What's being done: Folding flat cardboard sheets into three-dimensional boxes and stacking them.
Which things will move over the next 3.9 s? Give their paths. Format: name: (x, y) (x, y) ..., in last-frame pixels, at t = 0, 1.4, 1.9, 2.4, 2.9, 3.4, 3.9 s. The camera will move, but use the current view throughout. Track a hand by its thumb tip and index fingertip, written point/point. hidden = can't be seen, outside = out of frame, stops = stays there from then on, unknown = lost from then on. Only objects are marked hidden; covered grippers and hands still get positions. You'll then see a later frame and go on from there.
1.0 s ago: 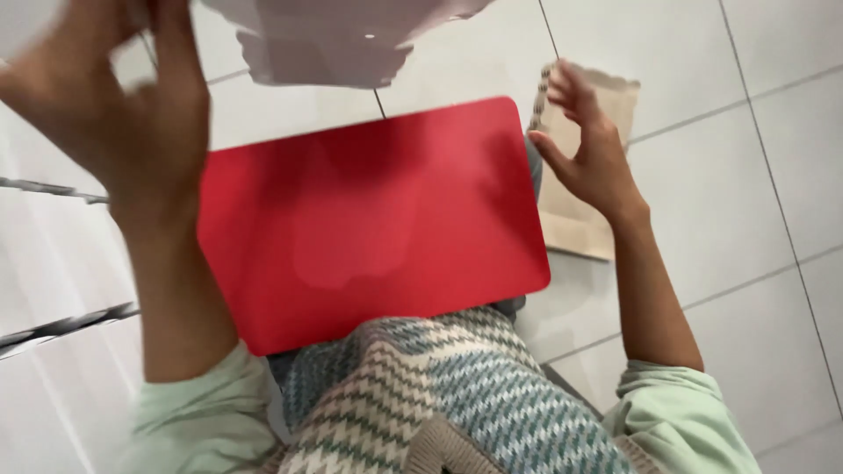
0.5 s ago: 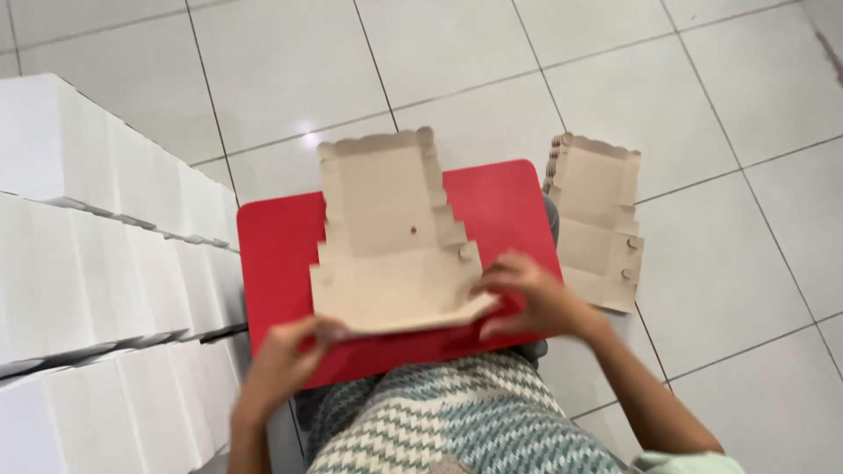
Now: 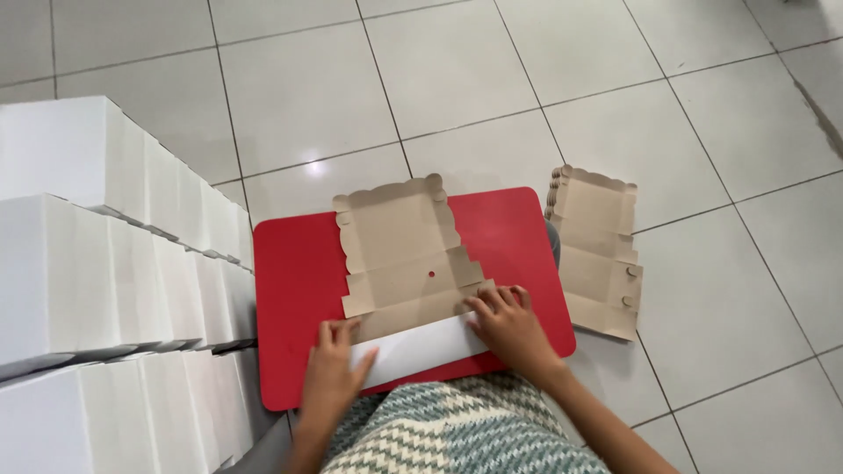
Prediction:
brown and white cardboard box blank: (406, 276) (415, 299) (417, 297) (420, 312) stops
left hand: (375, 349)/(360, 321) (373, 329)/(338, 300) (427, 323)/(414, 284) (416, 307)/(405, 262) (416, 291)/(399, 255) (398, 289)/(383, 256) (382, 288)/(364, 257)
right hand: (471, 321)/(465, 303) (478, 305)/(490, 273) (432, 304)/(440, 263) (412, 273)/(411, 255) (425, 284)/(420, 254) (438, 282)/(432, 253) (447, 278)/(444, 248)

